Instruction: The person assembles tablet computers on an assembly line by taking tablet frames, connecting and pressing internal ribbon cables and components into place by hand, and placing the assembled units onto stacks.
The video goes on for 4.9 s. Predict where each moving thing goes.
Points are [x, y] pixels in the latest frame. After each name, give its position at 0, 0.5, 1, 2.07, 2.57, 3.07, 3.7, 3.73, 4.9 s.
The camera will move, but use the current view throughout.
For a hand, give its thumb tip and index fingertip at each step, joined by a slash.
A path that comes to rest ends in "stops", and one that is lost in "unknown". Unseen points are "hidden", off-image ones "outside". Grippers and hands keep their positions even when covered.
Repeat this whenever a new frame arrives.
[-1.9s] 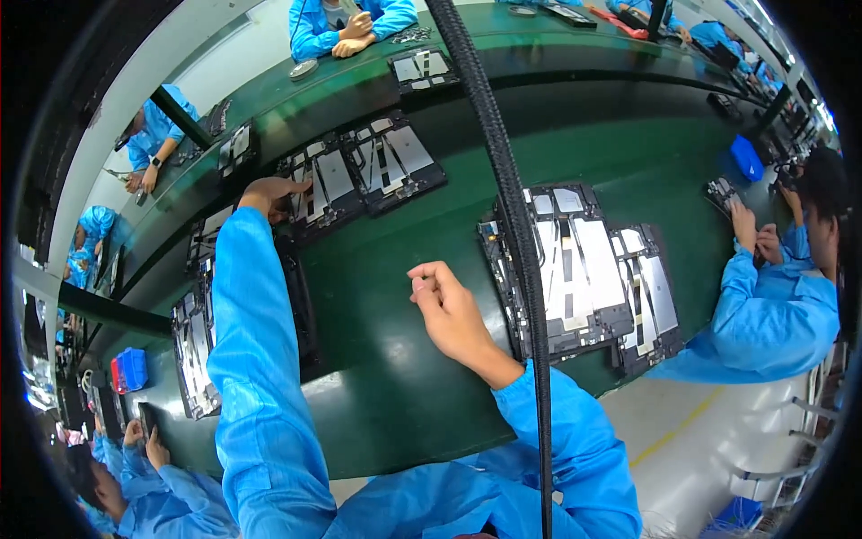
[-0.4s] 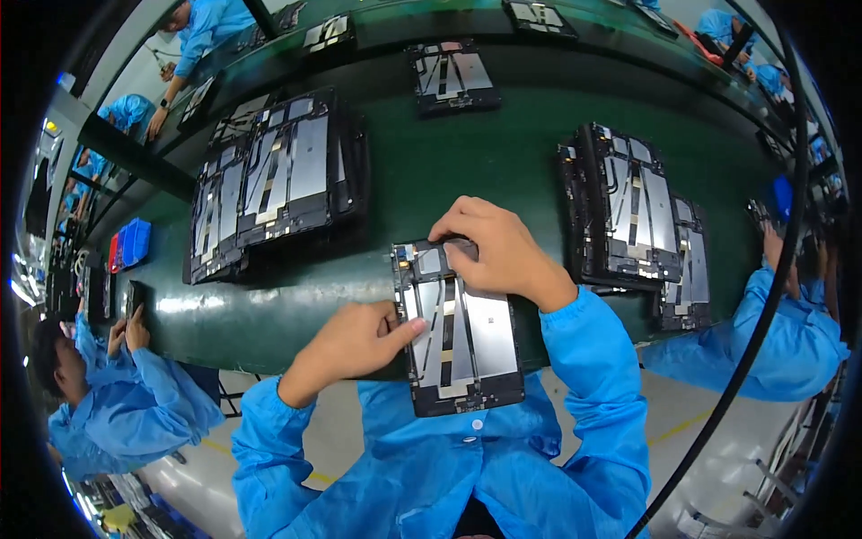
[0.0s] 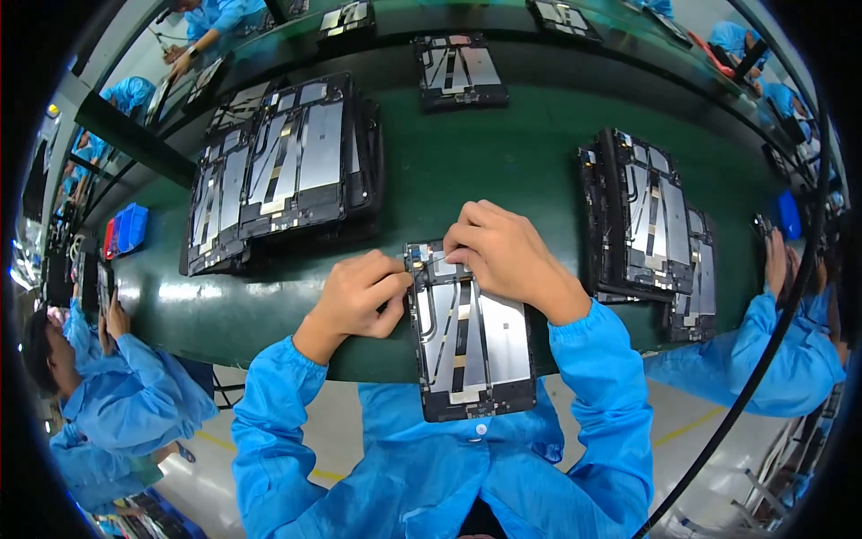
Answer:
left hand: [398, 289]/[405, 281] [388, 314]/[410, 296] [385, 321]/[408, 303] [385, 318]/[407, 299] [389, 314]/[409, 294] [385, 310]/[408, 294] [398, 308]/[414, 296] [398, 307]/[415, 295] [409, 305]/[415, 296]
right hand: [456, 256]/[458, 250] [468, 249]/[461, 242] [461, 243]/[457, 240] [468, 268]/[469, 267] [472, 275]/[473, 277] [477, 267]/[477, 269] [480, 291]/[480, 291] [481, 292]/[481, 292] [480, 297]/[481, 301]

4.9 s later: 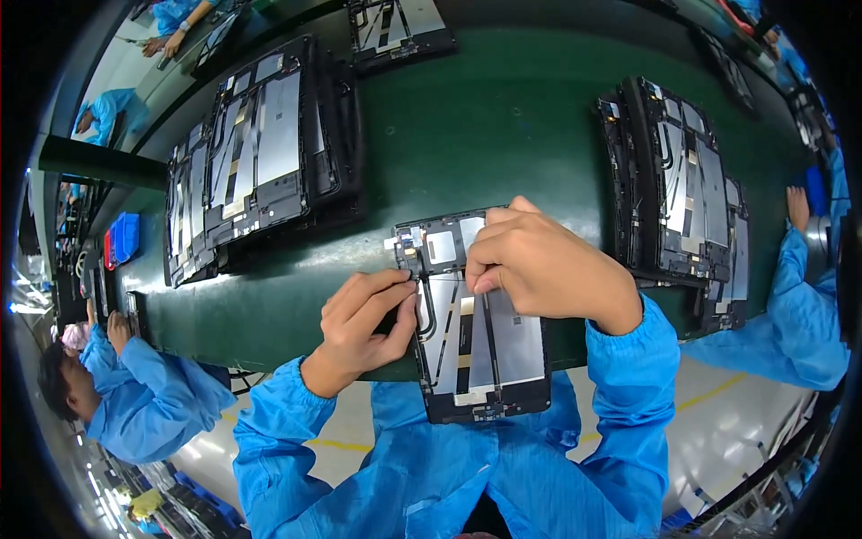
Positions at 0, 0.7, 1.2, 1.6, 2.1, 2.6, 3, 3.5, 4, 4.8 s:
left hand: [405, 296]/[410, 287] [402, 295]/[408, 283] [420, 295]/[415, 283] [489, 298]/[456, 290] [487, 297]/[457, 269] [490, 304]/[464, 265] [494, 317]/[489, 275] [493, 317]/[496, 283] [506, 302]/[509, 268] [498, 294]/[505, 270]
right hand: [485, 285]/[487, 289] [484, 280]/[486, 278] [495, 249]/[487, 242] [505, 253]/[494, 241] [521, 246]/[511, 232] [530, 256]/[522, 238] [533, 259]/[525, 239] [535, 264]/[526, 237] [534, 261]/[522, 235] [529, 257]/[521, 228]

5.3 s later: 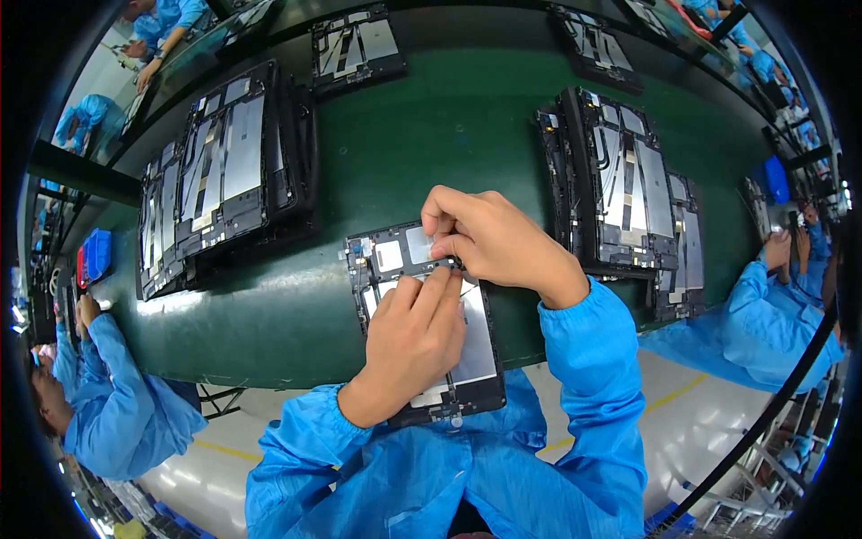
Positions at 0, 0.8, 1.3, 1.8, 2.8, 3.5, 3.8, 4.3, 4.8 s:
left hand: [452, 312]/[456, 274] [434, 309]/[453, 275] [431, 311]/[451, 277] [433, 313]/[452, 281] [375, 340]/[365, 302] [365, 372]/[374, 351] [366, 372]/[376, 350] [365, 375]/[378, 352] [363, 390]/[383, 372]
right hand: [436, 244]/[436, 226] [437, 244]/[436, 226] [466, 269]/[443, 216] [471, 271]/[439, 220] [474, 252]/[439, 203] [395, 319]/[381, 317] [401, 321]/[384, 325] [407, 333]/[385, 330] [411, 338]/[404, 331]

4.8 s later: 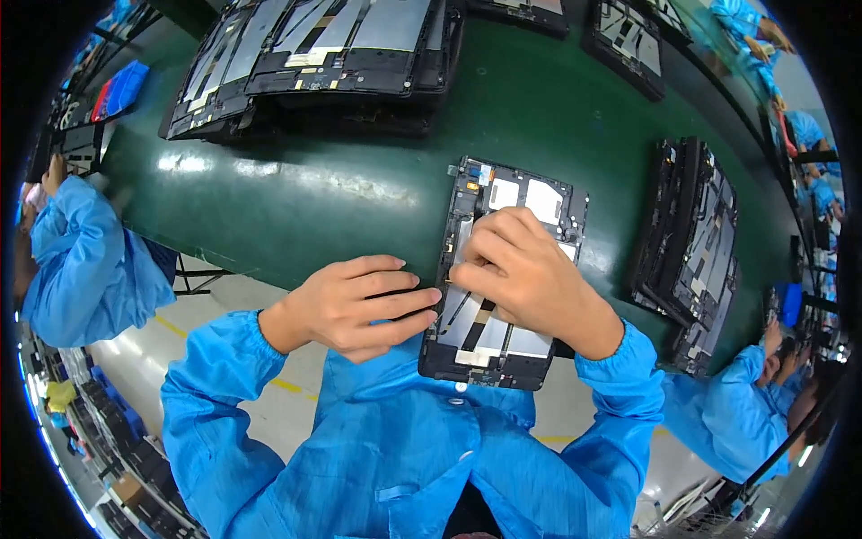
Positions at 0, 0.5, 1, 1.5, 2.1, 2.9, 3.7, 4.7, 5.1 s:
open tablet frame with ribbon cables: [501, 276] [505, 277] [507, 277] [508, 276] [510, 277] [509, 278] [511, 280] [519, 287] [542, 300]
left hand: [393, 324]/[427, 312] [414, 314]/[425, 315] [410, 293]/[429, 290] [415, 286]/[429, 282] [420, 288]/[433, 281] [424, 275]/[438, 262] [430, 239]/[449, 220] [470, 294]/[452, 220] [475, 294]/[448, 224]
right hand: [474, 288]/[475, 278] [474, 273]/[465, 264] [469, 269]/[460, 259] [469, 267]/[461, 258] [468, 266]/[461, 256] [472, 248]/[458, 234] [473, 211]/[478, 168] [527, 169]/[542, 144] [571, 153]/[564, 179]

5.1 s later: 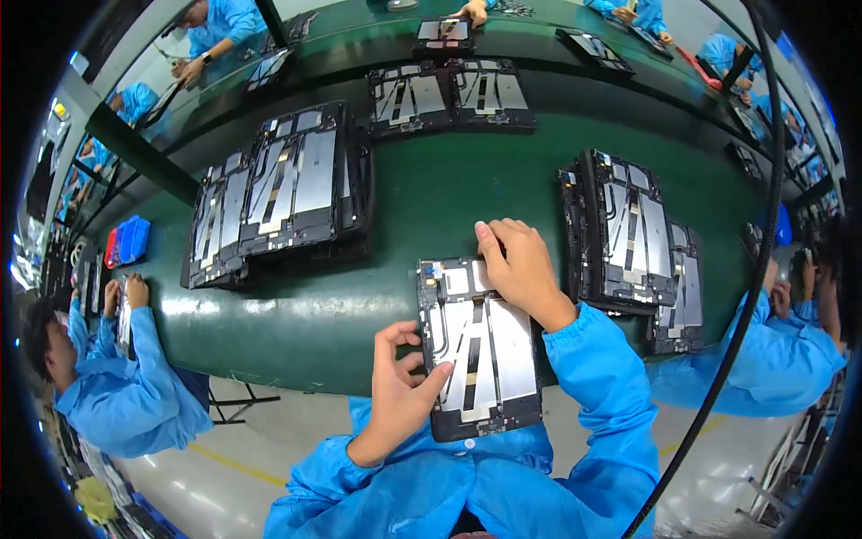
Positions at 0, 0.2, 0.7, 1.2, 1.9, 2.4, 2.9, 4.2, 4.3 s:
open tablet frame with ribbon cables: [478, 348] [452, 336] [333, 115] [294, 88] [264, 113] stops
open tablet frame with ribbon cables: [408, 101] [408, 101] [408, 101] [408, 101] [410, 106] [395, 91] [401, 100] [449, 348] [449, 346]
left hand: [445, 363]/[407, 316] [400, 335]/[365, 278] [276, 108]/[259, 89] [268, 86]/[266, 88] [393, 98]/[361, 112] [392, 59]/[395, 73] [360, 52]/[369, 72] [379, 340]/[389, 326] [377, 341]/[387, 326]
right hand: [481, 226]/[489, 247] [523, 193]/[506, 209] [449, 151]/[461, 134] [425, 154]/[435, 131] [426, 151]/[440, 128] [432, 148]/[447, 125] [471, 144]/[481, 137] [435, 282]/[439, 274] [435, 279]/[439, 273]

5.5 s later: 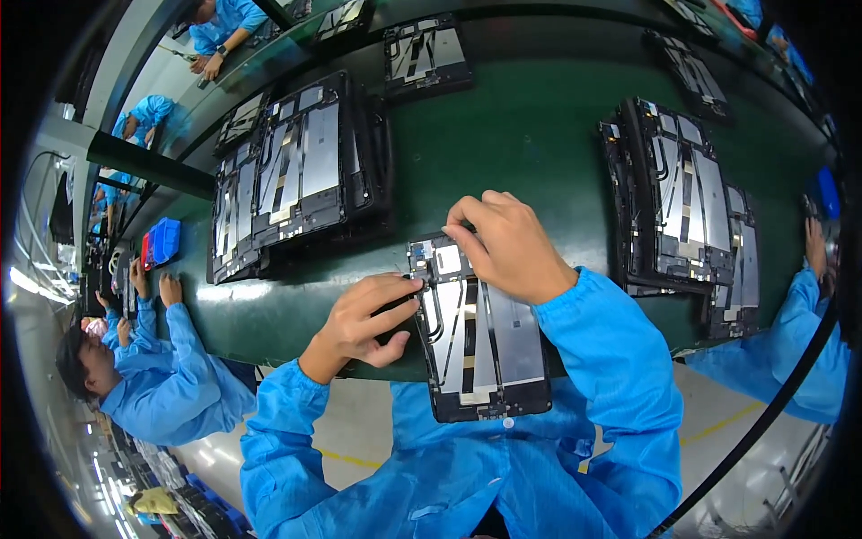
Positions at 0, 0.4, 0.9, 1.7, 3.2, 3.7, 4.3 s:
left hand: [401, 332]/[413, 305] [403, 328]/[415, 304] [404, 313]/[415, 296] [410, 309]/[416, 292] [411, 305]/[421, 294] [441, 305]/[436, 296] [502, 330]/[484, 297]
right hand: [452, 233]/[459, 228] [457, 242]/[461, 236] [482, 270]/[486, 266] [487, 283]/[492, 275] [492, 300]/[496, 292] [497, 271]/[502, 268] [510, 268]/[516, 263]

